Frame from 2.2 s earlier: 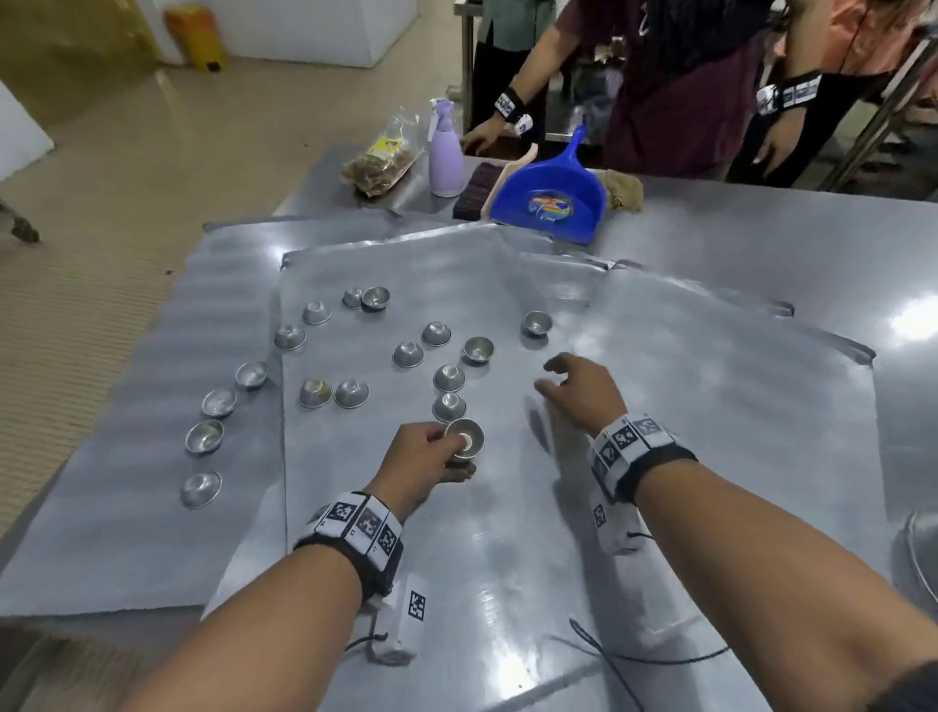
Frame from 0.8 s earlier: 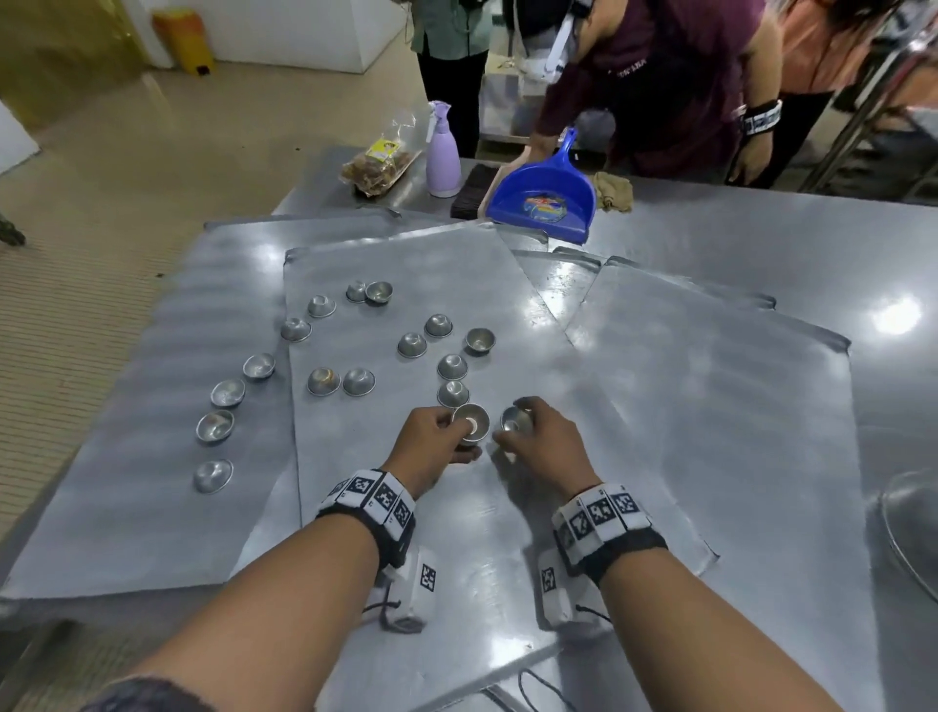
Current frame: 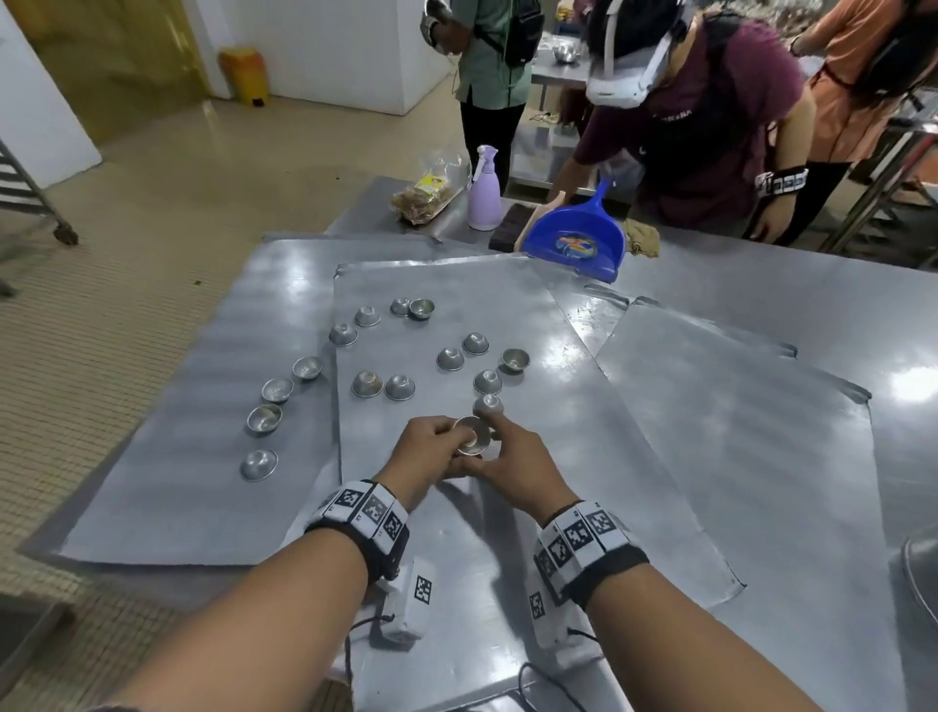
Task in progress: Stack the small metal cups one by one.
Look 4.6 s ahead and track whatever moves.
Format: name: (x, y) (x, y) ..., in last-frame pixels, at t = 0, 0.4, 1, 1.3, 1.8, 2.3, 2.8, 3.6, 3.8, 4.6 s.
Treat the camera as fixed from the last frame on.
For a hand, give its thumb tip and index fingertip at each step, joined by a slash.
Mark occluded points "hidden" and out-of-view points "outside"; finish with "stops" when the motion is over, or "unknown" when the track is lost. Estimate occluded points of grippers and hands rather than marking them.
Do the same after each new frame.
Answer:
small metal cup stack: (469, 437) (447, 433) (446, 433) (445, 435) (447, 435) (453, 411) (437, 412) stops
small metal cup: (488, 405) (488, 405) (489, 415) (494, 429) (499, 443) (477, 410) hidden hidden hidden hidden
small metal cup: (488, 382) (488, 382) (488, 382) (488, 382) (488, 382) (488, 382) (488, 382) (487, 387) (485, 391) (491, 420)
left hand: (472, 433)/(473, 443) (444, 436)/(448, 443) (444, 437)/(445, 445) (444, 438)/(446, 446) (445, 438)/(447, 447) (457, 405)/(461, 413) (437, 414)/(443, 414) stops
right hand: (455, 462)/(473, 411) (486, 411)/(495, 390) (487, 421)/(496, 399) (487, 437)/(494, 419) (485, 453)/(498, 436) (458, 420)/(474, 393) (447, 437)/(464, 404) (486, 392)/(494, 382) (484, 397)/(490, 371) (481, 431)/(489, 403)

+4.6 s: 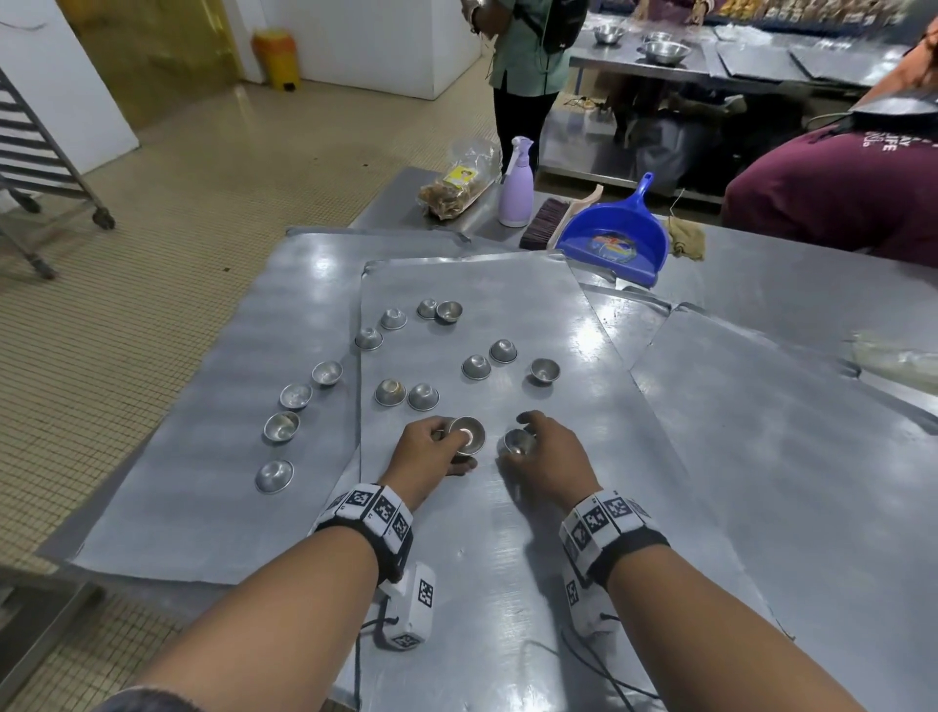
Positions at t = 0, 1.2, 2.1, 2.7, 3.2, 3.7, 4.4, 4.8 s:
small metal cup stack: (465, 436) (469, 411) (469, 428) (472, 445) (431, 442) (436, 461) (431, 455) (434, 453)
small metal cup: (544, 371) (544, 371) (543, 396) (498, 430) (433, 436) hidden hidden hidden
small metal cup: (476, 367) (476, 367) (476, 367) (476, 367) (476, 367) (476, 367) (471, 369) (487, 393)
left hand: (464, 435)/(465, 434) (467, 413)/(470, 412) (467, 427)/(467, 426) (478, 434)/(485, 440) (429, 441)/(436, 443) (432, 462)/(431, 455) (433, 452)/(425, 447) (402, 400)/(392, 402)
right hand: (507, 454)/(516, 422) (520, 440)/(532, 415) (535, 403)/(546, 382) (474, 444)/(493, 410) (426, 473)/(438, 423) (488, 428)/(493, 414) (473, 377)/(470, 367) (484, 401)/(493, 378)

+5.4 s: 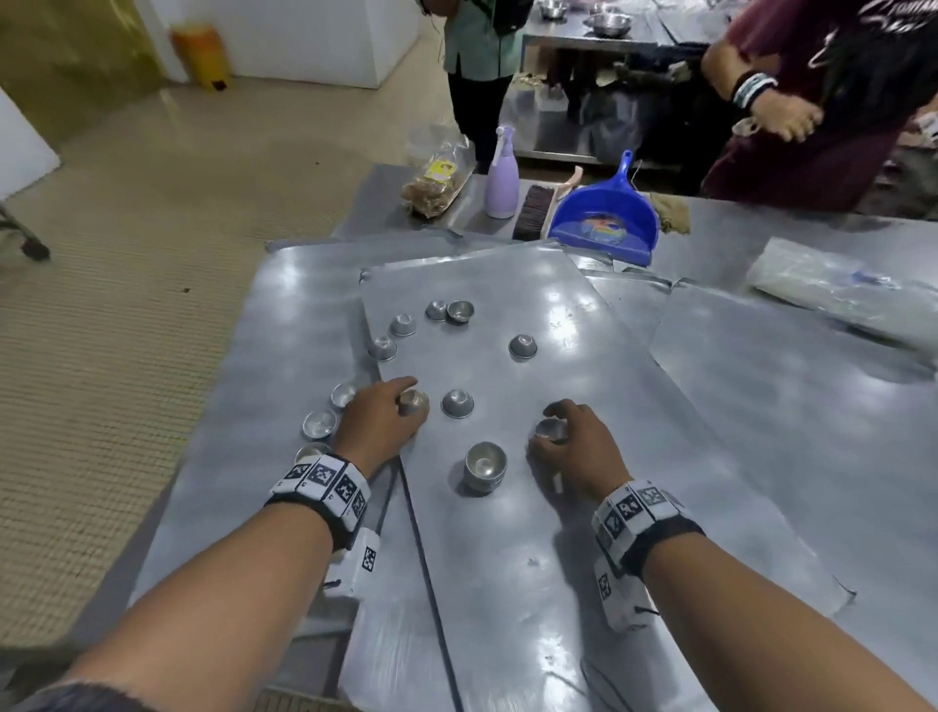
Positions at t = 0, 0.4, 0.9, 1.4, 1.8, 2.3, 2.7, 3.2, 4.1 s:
small metal cup: (551, 430) (552, 428) (557, 417) (392, 438) hidden hidden hidden hidden hidden
small metal cup: (412, 401) (392, 400) (397, 426) (348, 462) (238, 531) (227, 539) (228, 523) (232, 526) (217, 519)
left hand: (423, 401)/(416, 381) (400, 400)/(400, 398) (398, 431)/(406, 421) (328, 443)/(355, 452) (240, 536)/(249, 535) (221, 549)/(228, 548) (221, 531)/(232, 527) (223, 533)/(234, 531) (214, 524)/(218, 528)
right hand: (538, 439)/(544, 414) (533, 440)/(542, 416) (535, 432)/(542, 404) (371, 470)/(372, 412) (273, 548)/(283, 478) (298, 520)/(303, 509) (303, 520)/(303, 506) (303, 532)/(305, 507) (296, 475)/(301, 455)

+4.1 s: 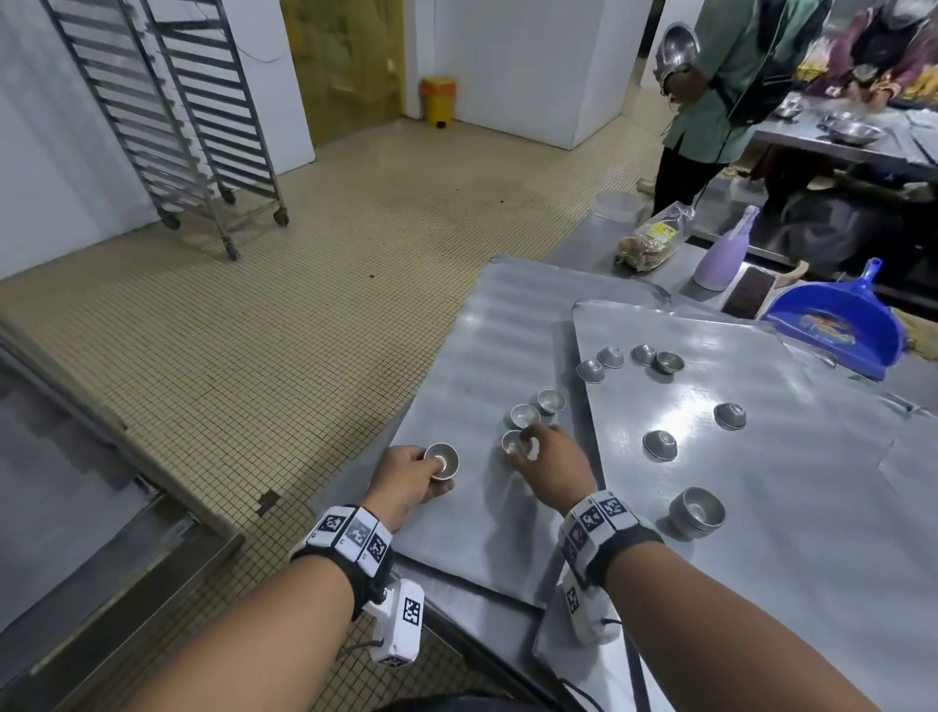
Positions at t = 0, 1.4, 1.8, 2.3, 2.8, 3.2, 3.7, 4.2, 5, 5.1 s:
small metal cup: (440, 461) (508, 461) (531, 472) (577, 451) (576, 466) (590, 466) (605, 461) (597, 450) (526, 399) (517, 401)
small metal cup: (660, 445) (660, 445) (660, 445) (660, 445) (662, 441) (690, 450) (707, 463) (766, 480) (537, 395) (523, 399)
small metal cup: (516, 443) (516, 454) (533, 470) hidden hidden hidden hidden hidden hidden hidden
left hand: (439, 464)/(443, 468) (506, 453)/(515, 465) (536, 475)/(531, 484) (572, 451)/(573, 457) (579, 466)/(571, 474) (591, 467)/(589, 471) (604, 461)/(610, 463) (596, 448)/(600, 451) (529, 384)/(533, 399) (516, 396)/(520, 404)
right hand: (514, 450)/(516, 436) (494, 468)/(507, 440) (524, 490)/(541, 462) (692, 411)/(699, 404) (664, 451)/(660, 431) (687, 460)/(690, 449) (693, 482)/(696, 467) (741, 491)/(762, 479) (509, 407)/(536, 381) (494, 413)/(520, 384)

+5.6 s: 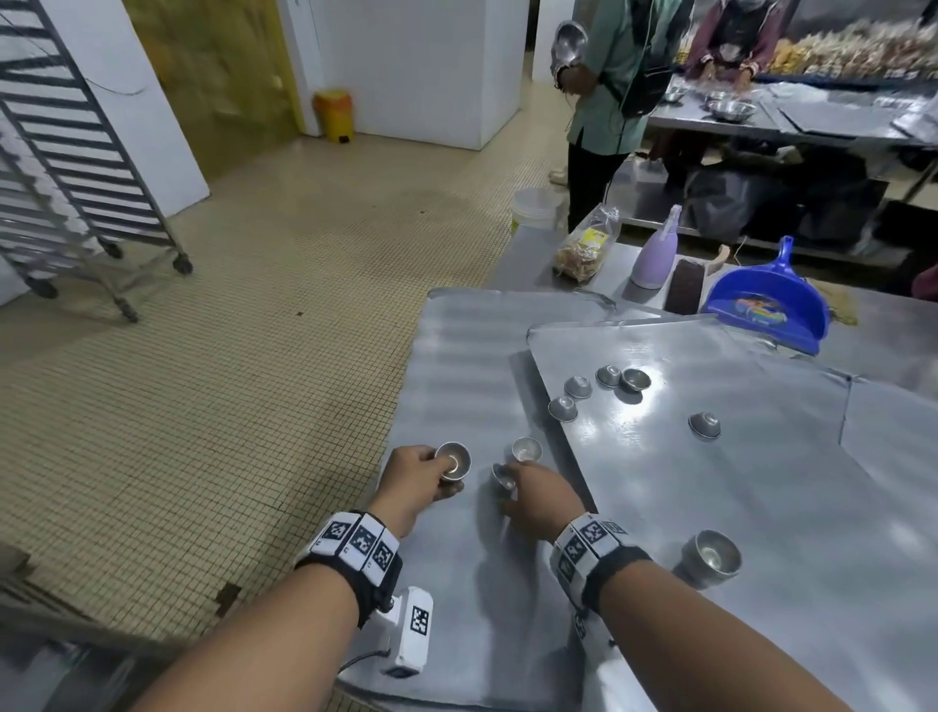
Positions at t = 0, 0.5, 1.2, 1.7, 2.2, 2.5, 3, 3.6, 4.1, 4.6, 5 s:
small metal cup: (451, 461) (452, 464) (457, 456) (451, 465) (451, 467) (452, 466) (473, 449) (471, 434) (475, 439) (481, 441) (485, 448)
small metal cup: (504, 477) (499, 484) (475, 451) hidden hidden hidden hidden hidden hidden hidden hidden
small metal cup: (525, 451) (525, 451) (524, 452) (523, 453) (519, 456) (495, 477) (487, 446) hidden hidden hidden hidden
small metal cup: (563, 408) (563, 408) (563, 408) (563, 408) (563, 408) (563, 408) (563, 408) (558, 404) (567, 404) (579, 426) (584, 438)
left hand: (448, 465)/(452, 470) (448, 468)/(452, 472) (459, 441)/(473, 452) (447, 465)/(453, 467) (446, 468)/(453, 471) (446, 465)/(453, 469) (473, 431)/(484, 443) (466, 436)/(472, 440) (471, 439)/(476, 441) (477, 442)/(482, 444) (481, 448)/(488, 451)
right hand: (503, 496)/(493, 469) (499, 499)/(507, 504) (459, 465)/(475, 430) (511, 457)/(515, 448) (518, 469)/(518, 472) (489, 487)/(498, 488) (470, 459)/(484, 430) (557, 404)/(559, 392) (563, 410)/(567, 395) (579, 425)/(588, 411) (572, 448)/(576, 442)

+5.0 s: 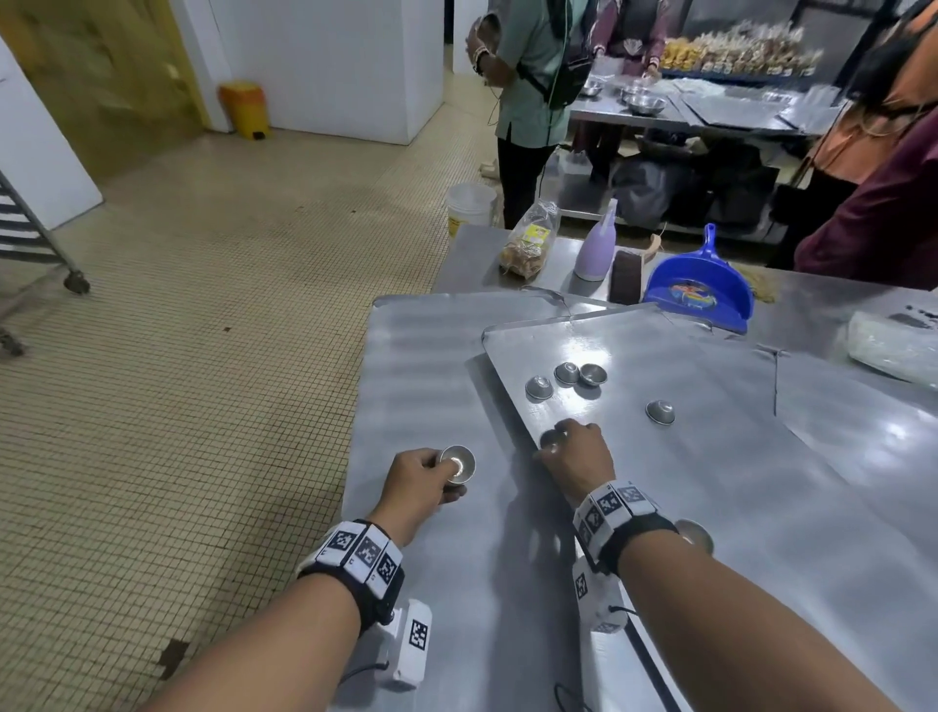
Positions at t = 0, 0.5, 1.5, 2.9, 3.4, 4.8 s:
small metal cup: (660, 413) (660, 413) (660, 413) (698, 461) (672, 412) hidden
small metal cup: (456, 465) (490, 416) (613, 450) (616, 467) (611, 437) (481, 418)
small metal cup: (553, 440) (515, 419) hidden hidden hidden hidden
left hand: (451, 466)/(459, 468) (491, 415)/(495, 433) (614, 449)/(611, 461) (615, 468)/(615, 478) (611, 431)/(613, 433) (480, 417)/(485, 419)
right hand: (542, 453)/(545, 445) (489, 437)/(509, 405) (696, 420)/(697, 402) (700, 474)/(696, 455) (661, 430)/(667, 398) (539, 383)/(539, 379)

